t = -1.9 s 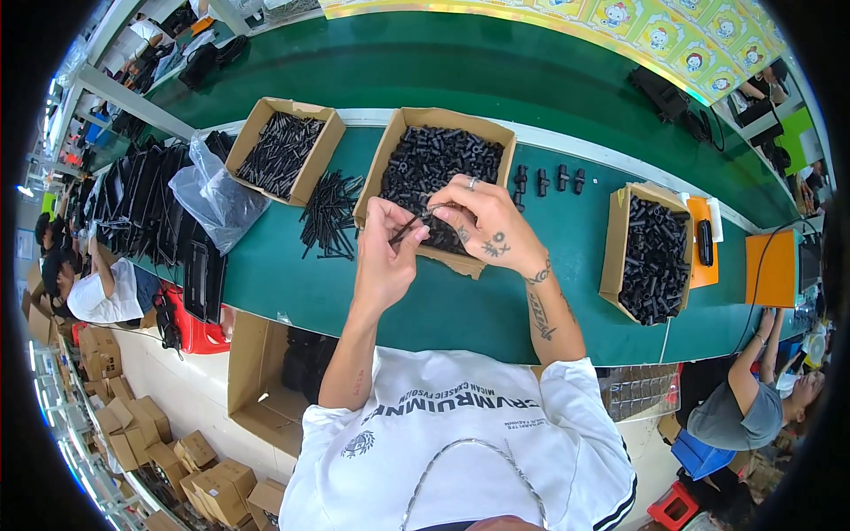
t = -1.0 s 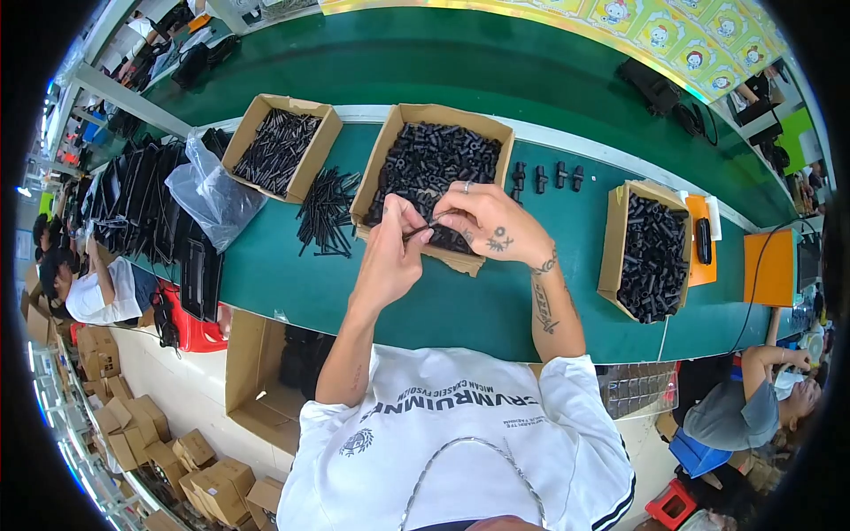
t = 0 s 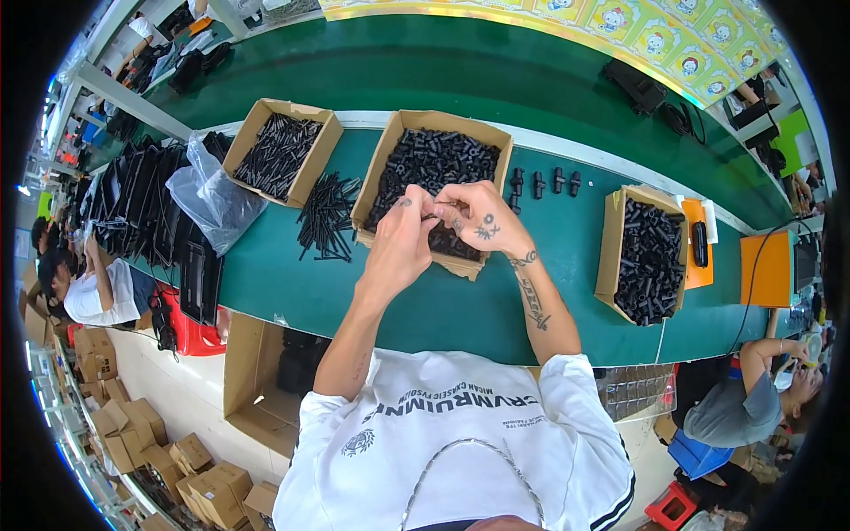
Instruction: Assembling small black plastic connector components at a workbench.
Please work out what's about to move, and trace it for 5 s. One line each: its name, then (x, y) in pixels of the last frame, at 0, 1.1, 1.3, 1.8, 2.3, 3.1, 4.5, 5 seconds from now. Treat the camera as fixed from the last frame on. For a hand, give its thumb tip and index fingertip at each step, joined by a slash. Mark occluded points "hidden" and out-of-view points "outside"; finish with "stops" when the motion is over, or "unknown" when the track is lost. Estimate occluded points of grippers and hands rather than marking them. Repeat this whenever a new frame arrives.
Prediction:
thin black pin: (428, 216) (437, 199) (439, 208) (433, 212) (428, 206) (427, 207) hidden hidden
tangle of small metal springs: hidden hidden hidden (490, 175) (432, 198) (455, 187) (436, 196) (432, 199)
left hand: (428, 217)/(424, 206) (438, 201)/(441, 201) (438, 205)/(441, 204) (431, 213)/(432, 211) (428, 210)/(417, 208) (424, 214)/(419, 208) (300, 180)/(299, 174) (258, 136)/(255, 131)
right hand: (439, 212)/(440, 212) (453, 195)/(454, 192) (455, 200)/(453, 193) (503, 172)/(498, 170) (437, 194)/(438, 194) (458, 176)/(462, 186) (446, 187)/(451, 200) (443, 193)/(449, 206)

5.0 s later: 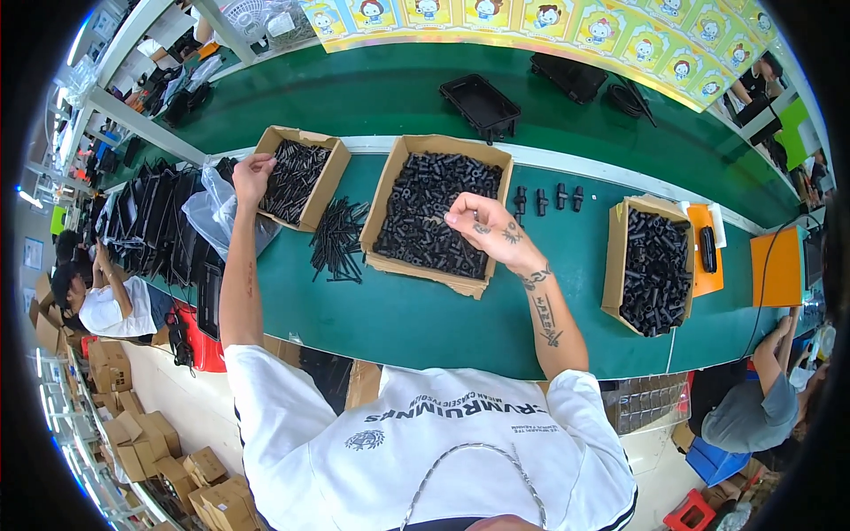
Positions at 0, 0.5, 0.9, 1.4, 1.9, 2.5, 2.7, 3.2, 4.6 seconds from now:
left hand: (270, 161)/(267, 155) (255, 179)/(257, 169) (268, 179)/(270, 170) (433, 246)/(429, 225) (426, 239)/(424, 229) (413, 230)/(410, 224) (410, 229)/(405, 221) (420, 235)/(417, 229) (462, 252)/(459, 242)
right hand: (447, 215)/(453, 227) (446, 216)/(451, 227) (448, 212)/(445, 218) (440, 216)/(433, 217) (475, 192)/(455, 177) (453, 214)/(420, 188) (454, 229)/(414, 193) (450, 229)/(414, 201) (462, 196)/(421, 207)

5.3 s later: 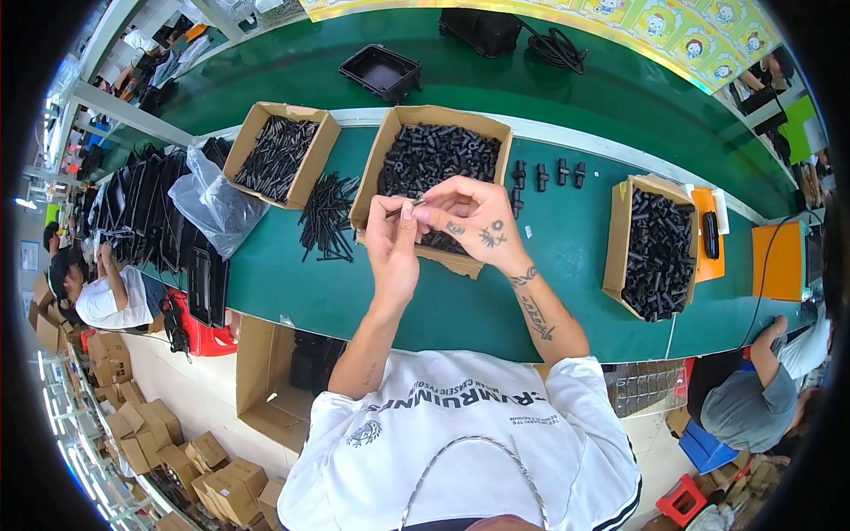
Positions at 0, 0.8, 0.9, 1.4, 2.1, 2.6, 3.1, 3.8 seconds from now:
black plastic housing with green logo: (380, 72) (380, 72) (380, 72) (380, 72) (380, 72) (380, 72) (380, 72) (384, 43)
thin black pin: (414, 204) (418, 193) (417, 192) (411, 191) (394, 203) hidden hidden hidden
left hand: (412, 203)/(413, 207) (408, 200)/(406, 193) (416, 201)/(412, 186) (400, 189)/(396, 170) (386, 192)/(387, 189) (257, 132)/(258, 131) (270, 121)/(262, 121) (317, 57)/(323, 49)
right hand: (420, 217)/(425, 207) (424, 187)/(417, 204) (426, 186)/(416, 204) (427, 184)/(411, 201) (412, 203)/(399, 216) (427, 196)/(422, 214) (443, 193)/(435, 209) (574, 295)/(567, 282)

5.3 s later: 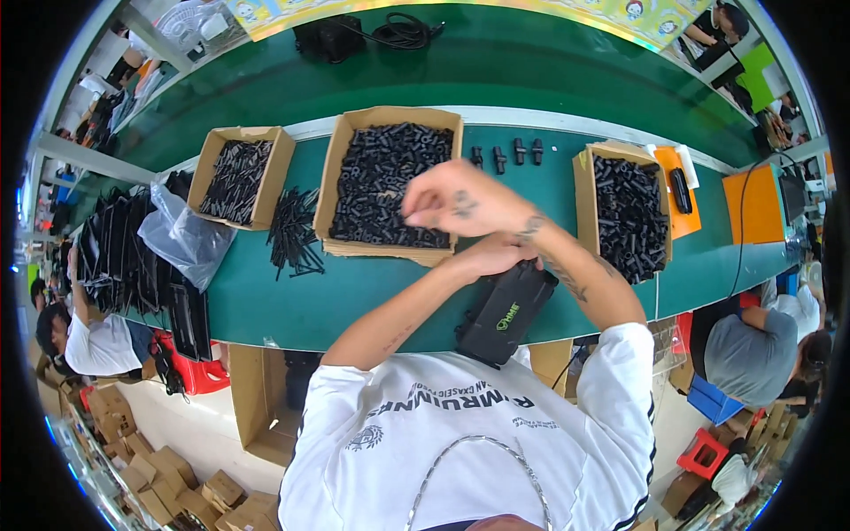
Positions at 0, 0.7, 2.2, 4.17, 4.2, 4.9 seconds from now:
black plastic housing with green logo: (506, 313) (499, 293) (484, 297) (510, 318) (520, 321) (426, 42)
black plastic connector: (499, 159) (499, 159) (530, 288) (556, 307) (568, 308) hidden
left hand: (540, 255)/(540, 251) (502, 322)/(524, 253) (464, 327)/(490, 284) (490, 351)/(512, 309) (496, 359)/(517, 319) (368, 297)/(364, 299)
right hand: (414, 222)/(414, 214) (519, 178)/(521, 153) (545, 315)/(541, 290) (559, 332)/(555, 285) (567, 333)/(563, 289) (423, 35)/(440, 36)

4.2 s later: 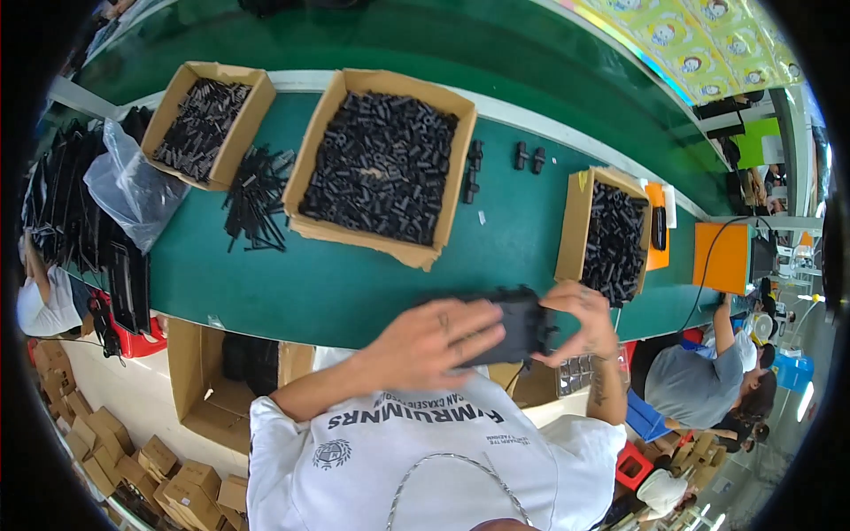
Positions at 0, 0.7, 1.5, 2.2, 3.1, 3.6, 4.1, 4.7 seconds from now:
black plastic housing with green logo: (491, 329) (450, 12) hidden hidden hidden hidden hidden hidden
thin black pin: hidden hidden hidden hidden (274, 265) (312, 298) (321, 304) (327, 307)
small metal spring: hidden hidden hidden hidden (335, 256) (321, 298) (327, 303) (337, 305)
left hand: (467, 369)/(501, 335) (327, 278)/(323, 281) (314, 270)/(312, 270) (269, 226)/(278, 215) (275, 274)/(271, 257) (301, 305)/(300, 296) (313, 308)/(313, 300) (314, 313)/(315, 306)
right hand: (538, 349)/(545, 306) outside/(462, 6) (468, 86)/(466, 90) (337, 203)/(333, 188) (352, 276)/(341, 264) (338, 300)/(327, 290) (340, 305)/(333, 292) (351, 304)/(342, 292)

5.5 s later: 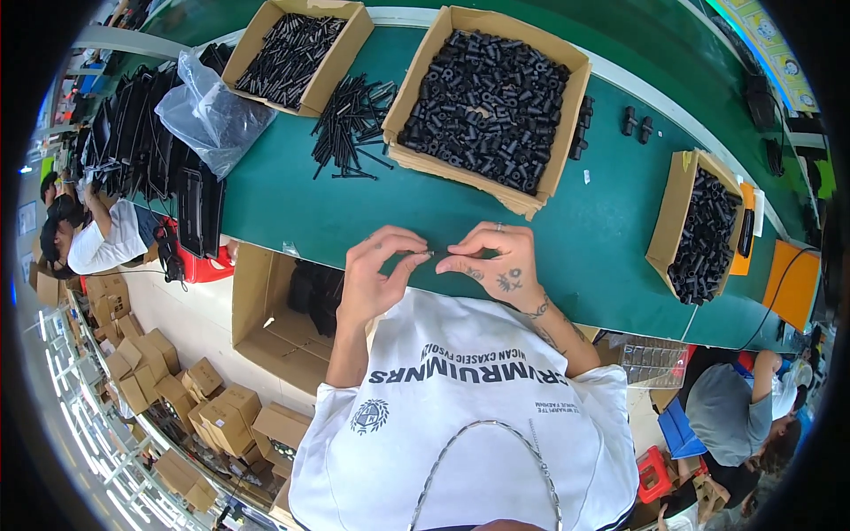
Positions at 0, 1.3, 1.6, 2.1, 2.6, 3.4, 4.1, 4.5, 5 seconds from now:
thin black pin: hidden hidden hidden hidden (341, 169) (399, 214) (411, 215) (414, 216) (413, 225)
small metal spring: hidden hidden hidden hidden hidden (429, 195) (433, 203) (437, 208) (434, 212)
left hand: (421, 254)/(423, 244) (341, 143)/(338, 135) (381, 111)/(371, 93) (357, 118)/(353, 98) (331, 175)/(328, 168) (376, 229)/(370, 220) (389, 229)/(383, 220) (390, 227)/(385, 222) (407, 233)/(403, 224)
right hand: (442, 266)/(455, 253) (398, 127)/(385, 122) (396, 73)/(382, 65) (397, 92)/(391, 78) (381, 100)/(373, 96) (443, 195)/(436, 183) (447, 203)/(439, 190) (451, 206)/(444, 194) (443, 214)/(437, 197)

